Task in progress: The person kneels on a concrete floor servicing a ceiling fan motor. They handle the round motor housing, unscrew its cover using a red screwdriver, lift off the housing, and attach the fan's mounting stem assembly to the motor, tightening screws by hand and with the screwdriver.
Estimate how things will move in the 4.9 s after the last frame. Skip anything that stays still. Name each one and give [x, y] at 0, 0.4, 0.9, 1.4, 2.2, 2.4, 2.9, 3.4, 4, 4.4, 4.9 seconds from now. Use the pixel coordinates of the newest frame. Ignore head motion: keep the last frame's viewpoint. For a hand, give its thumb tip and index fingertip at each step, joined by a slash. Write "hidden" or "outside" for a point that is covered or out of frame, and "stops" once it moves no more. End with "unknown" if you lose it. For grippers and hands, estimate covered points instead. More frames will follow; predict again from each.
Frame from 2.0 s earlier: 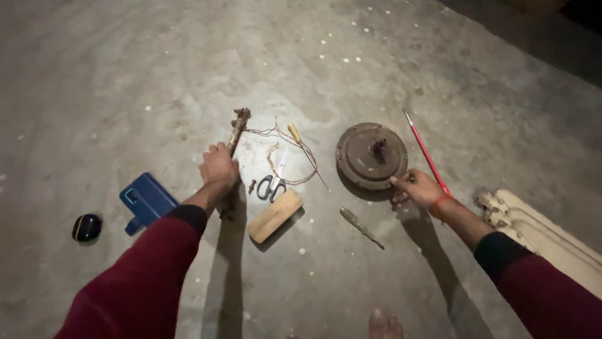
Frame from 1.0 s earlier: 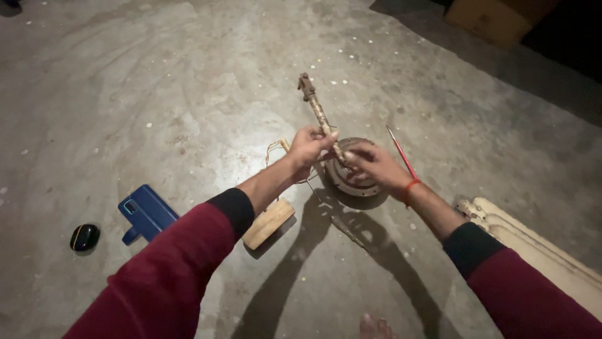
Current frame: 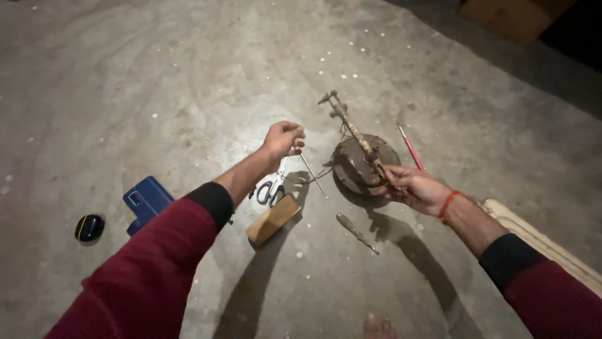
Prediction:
rusty metal fan mounting stem with wires: [357, 137] [329, 126] [289, 114] [277, 106] [344, 127] [349, 133] [361, 142] [364, 143] [358, 138] stops
left hand: [304, 128]/[305, 127] [333, 124]/[333, 128] [294, 116]/[293, 120] [278, 112]/[281, 111] [352, 131]/[349, 138] [363, 139]/[358, 142] [371, 148]/[370, 155] [374, 146]/[370, 154] [369, 142]/[370, 152] stops
right hand: [388, 177]/[374, 174] [349, 175]/[335, 164] [281, 193]/[271, 190] [246, 184]/[246, 181] [366, 137]/[362, 140] [370, 141]/[365, 144] [379, 148]/[374, 151] [382, 143]/[376, 157] [382, 152]/[375, 148] stops

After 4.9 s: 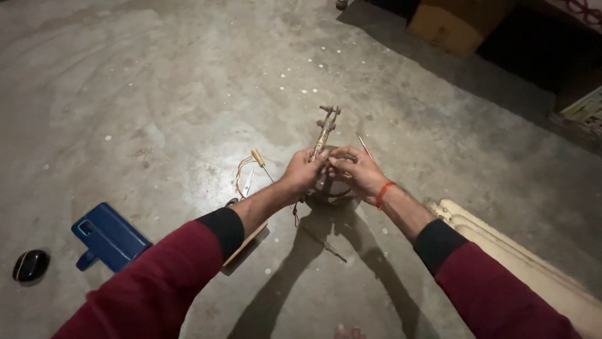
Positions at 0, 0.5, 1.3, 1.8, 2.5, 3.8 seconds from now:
rusty metal fan mounting stem with wires: [317, 151] [316, 151] [311, 150] [306, 150] [305, 148] [309, 146]
left hand: [327, 151]/[329, 163] [325, 152]/[326, 162] [320, 148]/[320, 161] [315, 148]/[314, 160] [312, 149]/[311, 160] [317, 146]/[316, 160]
right hand: [336, 160]/[334, 157] [337, 157]/[331, 157] [327, 149]/[321, 161] [322, 154]/[318, 157] [320, 153]/[315, 158] [323, 148]/[318, 154]

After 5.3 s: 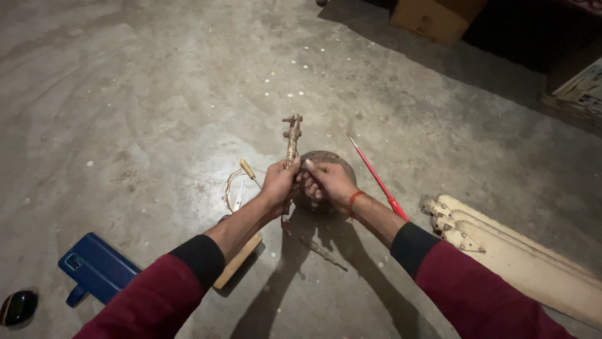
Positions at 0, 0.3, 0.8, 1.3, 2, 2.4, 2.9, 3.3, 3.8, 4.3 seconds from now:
rusty metal fan mounting stem with wires: [290, 163] [288, 163] [290, 164] [296, 164] [338, 136] [343, 124] [343, 130] [340, 135] [334, 143] [332, 141]
left hand: [297, 159]/[298, 173] [295, 159]/[298, 170] [298, 158]/[299, 173] [301, 156]/[301, 166] [326, 174]/[323, 185] [303, 187]/[297, 195] [300, 190]/[294, 192] [304, 191]/[297, 190] [304, 193]/[298, 190] [299, 183]/[297, 190]
right hand: [308, 162]/[303, 176] [309, 161]/[304, 168] [309, 166]/[308, 168] [332, 178]/[329, 165] [342, 121]/[340, 133] [344, 117]/[349, 105] [344, 122]/[350, 109] [339, 127]/[345, 111] [330, 143]/[336, 123] [348, 175]/[342, 172]

